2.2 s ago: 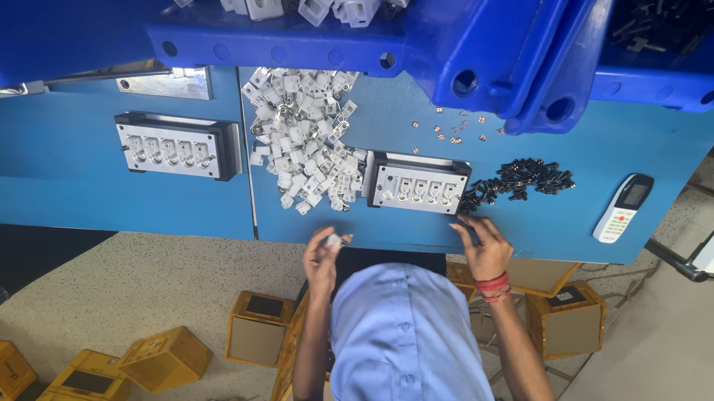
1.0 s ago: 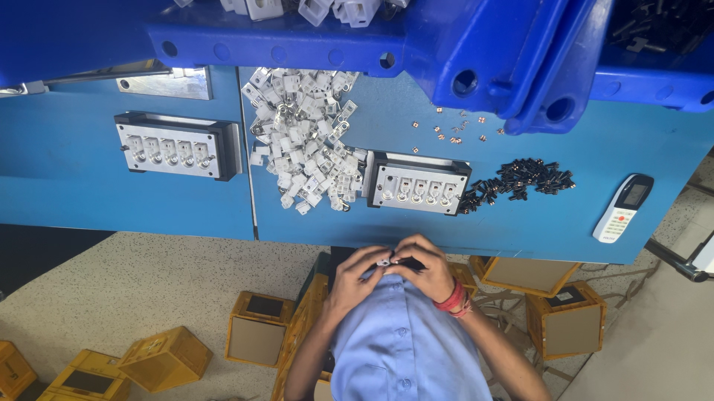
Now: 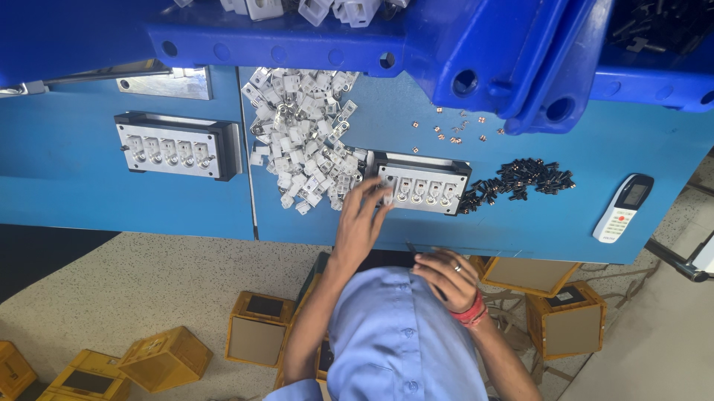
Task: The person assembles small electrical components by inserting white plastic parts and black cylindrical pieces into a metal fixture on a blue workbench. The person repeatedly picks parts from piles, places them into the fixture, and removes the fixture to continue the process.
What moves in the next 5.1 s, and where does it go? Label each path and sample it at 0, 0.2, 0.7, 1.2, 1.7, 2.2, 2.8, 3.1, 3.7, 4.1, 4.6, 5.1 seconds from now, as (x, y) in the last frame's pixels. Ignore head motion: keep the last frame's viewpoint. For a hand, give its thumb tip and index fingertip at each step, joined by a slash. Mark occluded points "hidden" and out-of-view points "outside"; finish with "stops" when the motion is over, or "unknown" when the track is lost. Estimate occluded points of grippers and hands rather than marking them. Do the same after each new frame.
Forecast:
thin black hand tool: hidden hidden (474, 227) (486, 211) (501, 234) (507, 235) (515, 235) (519, 235) (527, 248) hidden hidden hidden
left hand: (390, 208)/(387, 189) (394, 201)/(389, 172) (387, 220)/(385, 208) (449, 237)/(450, 223) (455, 223)/(458, 216) (460, 219)/(464, 201) (456, 224)/(453, 218) (448, 239)/(444, 234) (479, 208)/(466, 206) (492, 250)/(488, 243) (489, 264)/(477, 227) (489, 250)/(475, 224)
right hand: (417, 273)/(417, 268) (441, 261)/(445, 254) (458, 220)/(470, 207) (467, 213)/(481, 195) (486, 235)/(488, 225) (479, 231)/(480, 212) (478, 215)/(478, 204) (503, 231)/(507, 223) (513, 240)/(513, 231) (514, 253)/(513, 246) (504, 267)/(496, 256) (495, 259)/(499, 248)

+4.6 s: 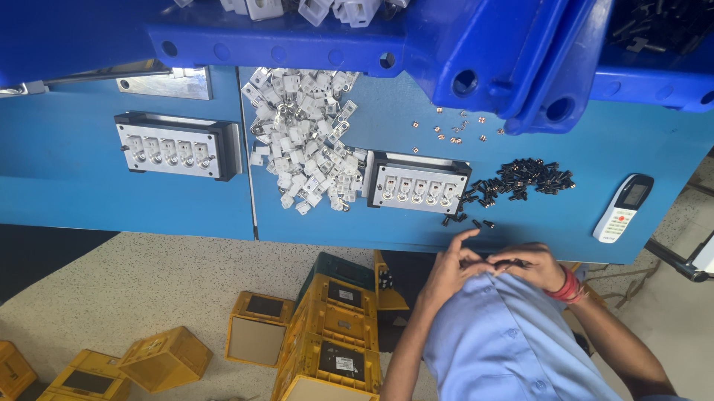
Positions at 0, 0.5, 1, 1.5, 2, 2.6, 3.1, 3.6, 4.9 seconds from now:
left hand: (487, 265)/(475, 228) (487, 251)/(473, 225) (480, 271)/(477, 229) (452, 247)/(445, 230) (492, 222)/(488, 209) (496, 213)/(496, 196) (482, 215)/(482, 198) (489, 207)/(484, 184) (507, 223)/(506, 215)
right hand: (501, 268)/(493, 257) (493, 260)/(496, 249) (482, 275)/(479, 259) (492, 210)/(492, 202) (500, 187)/(502, 178) (516, 215)/(512, 200) (505, 217)/(505, 208) (493, 201)/(496, 190) (520, 238)/(522, 230)

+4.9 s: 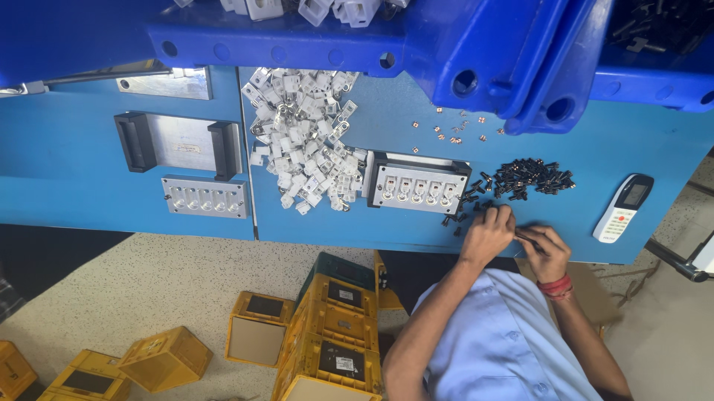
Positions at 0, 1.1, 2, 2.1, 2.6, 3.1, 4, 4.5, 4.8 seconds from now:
white remote control: (623, 208) (623, 208) (634, 216) (672, 238) hidden hidden hidden hidden hidden
five-slot metal fixture plate: (418, 189) (418, 189) (418, 189) (418, 189) (418, 189) (411, 198) (168, 153) stops
five-slot metal fixture plate: (205, 198) (205, 198) (205, 198) (205, 198) (205, 198) (205, 198) (205, 198) (331, 242) (423, 194)
left hand: (507, 224)/(505, 216) (498, 285)/(496, 280) (531, 259)/(527, 251) (504, 252)/(502, 246) (424, 226)/(414, 211) (410, 213)/(393, 196) (234, 224)/(197, 185) (334, 274)/(326, 222) (430, 223)/(432, 171)
right hand: (520, 239)/(522, 231) (503, 290)/(496, 278) (601, 242)/(613, 234) (617, 256)/(630, 249) (649, 261)/(660, 253) (525, 263)/(529, 247) (387, 256)/(393, 239) (399, 268)/(402, 256) (442, 262)/(444, 249)

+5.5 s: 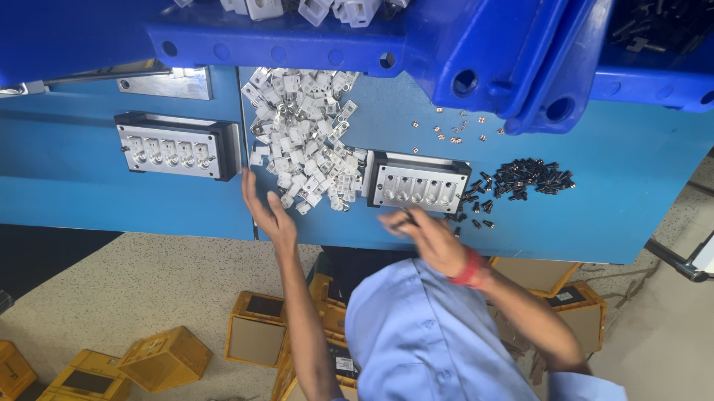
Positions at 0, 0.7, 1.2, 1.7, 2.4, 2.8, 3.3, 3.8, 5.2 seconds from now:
white plastic part: hidden hidden hidden (367, 225) (367, 253) (372, 258) (386, 260) (390, 189) (389, 188)
white plastic part: hidden hidden hidden hidden (322, 239) (322, 239) (322, 239) (325, 237) (368, 254)
thin black hand tool: hidden (344, 185) (413, 235) hidden hidden (401, 297) hidden hidden hidden
left hand: (269, 191)/(251, 172) (297, 195)/(288, 163) (358, 207)/(348, 183) (370, 226)/(372, 215) (366, 259)/(374, 238) (373, 264)/(380, 243) (387, 283)/(382, 245) (335, 252)/(334, 234) (370, 257)/(377, 241)
right hand: (407, 226)/(399, 219) (341, 189)/(338, 167) (404, 238)/(403, 226) (416, 259)/(420, 246) (401, 288)/(395, 276) (399, 298)/(388, 283) (388, 277)/(391, 250) (383, 198)/(396, 173) (404, 258)/(395, 248)

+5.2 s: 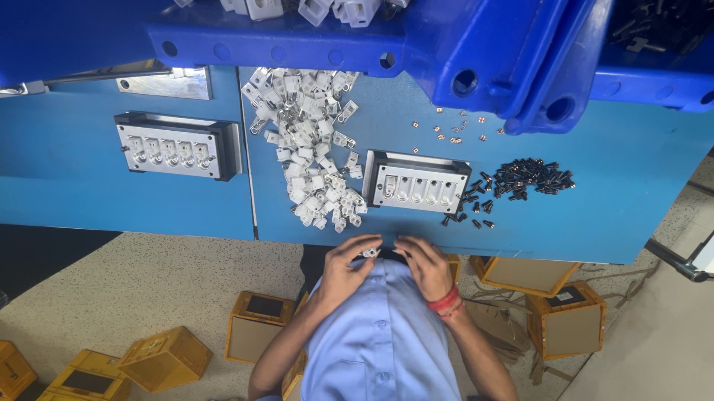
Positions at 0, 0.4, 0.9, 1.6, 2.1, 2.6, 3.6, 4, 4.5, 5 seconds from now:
white plastic part: (369, 253) (371, 253) (383, 256) (406, 199) (405, 188) stops
white plastic part: hidden hidden hidden hidden hidden hidden (385, 243) (382, 242) (405, 251) (421, 190)
thin black hand tool: hidden (402, 287) (410, 287) (446, 248) (469, 223) (455, 234) (404, 247) (413, 285) (423, 244) (433, 203)
left hand: (372, 256)/(378, 239) (376, 258)/(383, 240) (384, 261)/(393, 244) (377, 213)/(377, 192) (358, 174)/(359, 158) (361, 173)/(354, 153) (382, 250)/(388, 235) (385, 248)/(391, 231) (402, 280)/(403, 235) (354, 183)/(360, 159)
right hand: (405, 257)/(396, 247) (394, 292)/(392, 281) (407, 292)/(401, 281) (400, 212)/(411, 192) (456, 215)/(457, 202) (439, 229)/(452, 220) (384, 250)/(391, 240) (409, 290)/(404, 280) (402, 263)/(411, 244) (417, 205)/(432, 184)

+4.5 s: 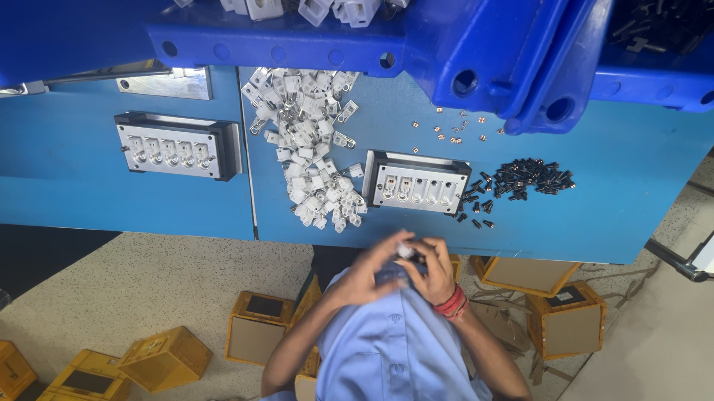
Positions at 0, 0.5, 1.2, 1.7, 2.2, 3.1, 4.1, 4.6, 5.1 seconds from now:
white plastic part: (405, 251) (421, 190) stops
white plastic part: (356, 170) hidden hidden (392, 244) (394, 254) (402, 254) (434, 192) stops
white plastic part: hidden hidden hidden hidden hidden hidden (396, 275) (406, 268) (386, 260)
thin black hand tool: (423, 244) (433, 203) (464, 229) (462, 230) (411, 263) hidden (471, 230) hidden hidden
left hand: (402, 280)/(403, 235) (354, 183)/(360, 159) (428, 187)/(417, 181) (395, 249)/(399, 235) (389, 261)/(399, 245) (397, 277)/(405, 242) (400, 282)/(392, 272) (400, 274)/(414, 255) (397, 267)/(398, 251)
right hand: (402, 263)/(411, 244) (416, 206)/(431, 184) (451, 220)/(462, 216) (448, 223)/(460, 217) (393, 262)/(404, 254) (409, 276)/(414, 259) (456, 224)/(469, 215) (412, 280)/(420, 276) (430, 272)/(423, 265)

